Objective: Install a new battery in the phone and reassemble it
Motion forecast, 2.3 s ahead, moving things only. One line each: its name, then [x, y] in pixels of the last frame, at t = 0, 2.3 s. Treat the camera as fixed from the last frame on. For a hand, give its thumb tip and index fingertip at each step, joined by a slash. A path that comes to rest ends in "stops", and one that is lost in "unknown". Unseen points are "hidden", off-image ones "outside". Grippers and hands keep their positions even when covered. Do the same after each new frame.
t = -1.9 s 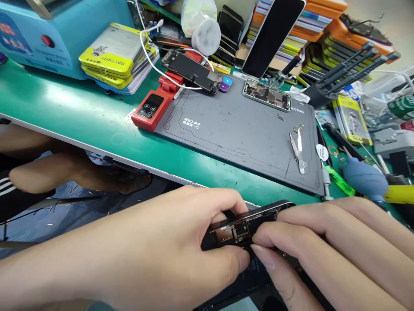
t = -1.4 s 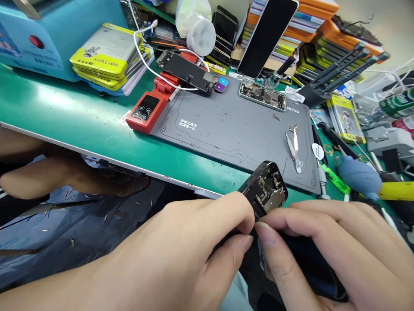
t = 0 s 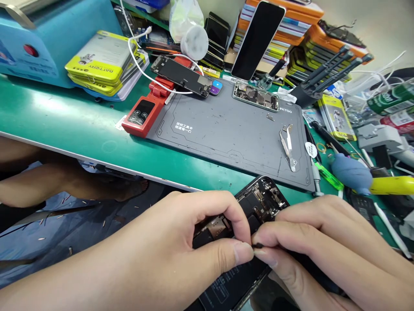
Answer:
opened black phone with battery: [236, 255] [244, 253]
left hand: [255, 247]/[247, 250] [251, 241]/[251, 262]
right hand: [247, 241]/[251, 233] [234, 263]/[243, 235]

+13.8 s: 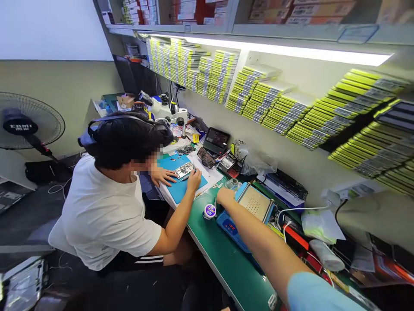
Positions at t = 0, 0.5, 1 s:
left hand: [239, 285]/[232, 260] outside unknown

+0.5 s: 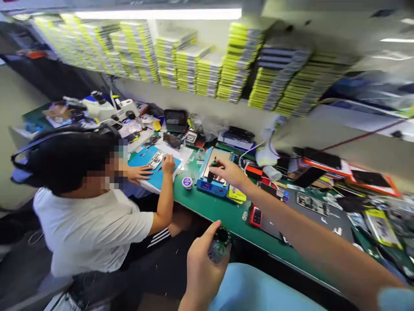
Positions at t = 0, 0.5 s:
clear plastic bottle: [219, 245] outside
small dark green bottle cap: [215, 163] outside
left hand: [228, 241]/[220, 224] outside/[370, 291]
right hand: [207, 169]/[209, 166] outside

